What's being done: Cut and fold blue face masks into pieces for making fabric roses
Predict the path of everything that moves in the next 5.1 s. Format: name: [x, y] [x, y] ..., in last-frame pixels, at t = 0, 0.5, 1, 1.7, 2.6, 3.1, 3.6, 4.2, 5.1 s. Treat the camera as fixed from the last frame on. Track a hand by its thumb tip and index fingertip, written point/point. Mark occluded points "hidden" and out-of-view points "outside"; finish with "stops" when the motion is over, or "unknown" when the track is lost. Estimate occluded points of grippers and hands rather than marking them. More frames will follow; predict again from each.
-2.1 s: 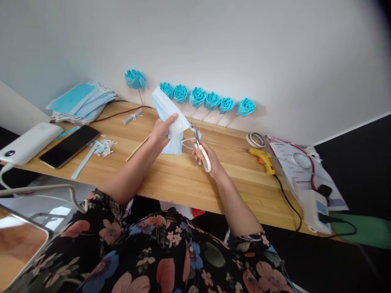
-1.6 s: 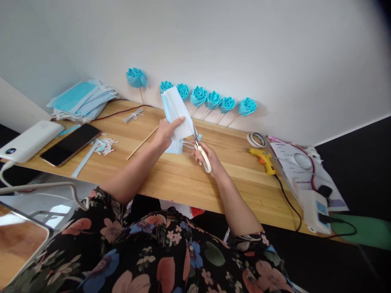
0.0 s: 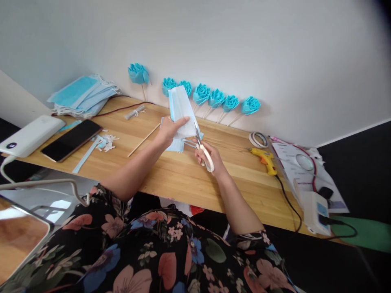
pleated pale blue face mask: [183, 112] [182, 112] [182, 112] [186, 112] [189, 113] [188, 113] [187, 114] [189, 118] [190, 118]
left hand: [191, 117]/[186, 118] [190, 115]/[185, 117] [193, 119]/[191, 116] [196, 129]/[194, 124] [197, 130]/[194, 124] [195, 130]/[194, 123] [196, 126]/[194, 123] stops
right hand: [195, 149]/[192, 140] [195, 150]/[191, 141] [197, 146]/[194, 139] [196, 147]/[192, 140] [197, 146]/[192, 141] [197, 146]/[192, 141] [195, 145]/[192, 142] [196, 146]/[197, 150] [196, 146]/[200, 153]

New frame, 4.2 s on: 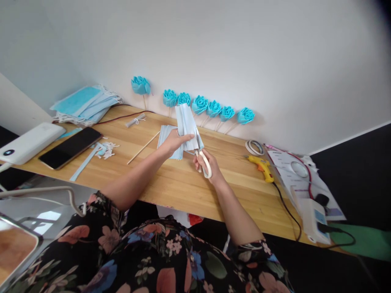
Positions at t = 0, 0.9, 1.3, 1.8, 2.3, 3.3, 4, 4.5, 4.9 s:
left hand: [195, 135]/[192, 134] [194, 134]/[192, 132] [194, 133]/[193, 132] [195, 134]/[193, 133] [197, 137]/[194, 135] [188, 128]/[184, 128] [195, 134]/[190, 134] [196, 134]/[192, 136] [198, 136]/[192, 137]
right hand: [195, 154]/[196, 157] [195, 154]/[199, 160] [194, 154]/[198, 160] [194, 154]/[197, 160] [195, 154]/[196, 159] [204, 159]/[199, 142] [199, 157]/[198, 140] stops

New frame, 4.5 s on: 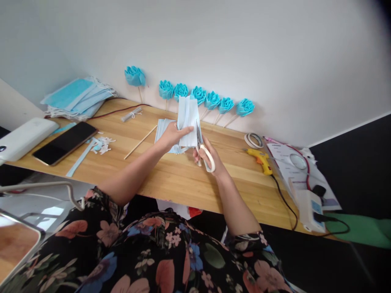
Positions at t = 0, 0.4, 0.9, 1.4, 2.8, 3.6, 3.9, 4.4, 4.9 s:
right hand: [197, 149]/[197, 132] [195, 149]/[198, 132] [195, 148]/[198, 132] [195, 148]/[198, 132] [193, 141]/[198, 124] [192, 144]/[195, 128] stops

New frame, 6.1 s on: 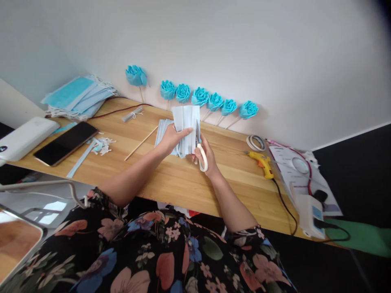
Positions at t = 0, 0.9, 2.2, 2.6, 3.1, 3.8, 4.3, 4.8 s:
pleated pale blue face mask: [187, 129] [187, 130] [186, 133] [187, 135] [187, 135] [187, 135] [186, 138] [188, 140]

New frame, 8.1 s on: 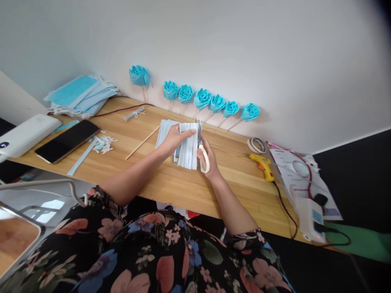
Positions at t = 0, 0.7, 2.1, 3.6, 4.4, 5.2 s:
white-handled scissors: [201, 146] [201, 146] [202, 143] [245, 141] [236, 139] [230, 139]
pleated pale blue face mask: [188, 145] [188, 147] [186, 146] [229, 143] [222, 143] [217, 144]
thin blue mask edge strips: hidden hidden hidden [197, 149] [147, 37] [129, 110]
left hand: [198, 130]/[191, 132] [198, 132]/[193, 134] [196, 131]/[191, 132] [191, 150]/[196, 142] [138, 46]/[140, 47] [135, 109]/[133, 107]
right hand: [197, 149]/[198, 131] [197, 148]/[200, 131] [198, 144]/[206, 129] [239, 142]/[238, 124] [230, 142]/[228, 125] [225, 142]/[223, 128]

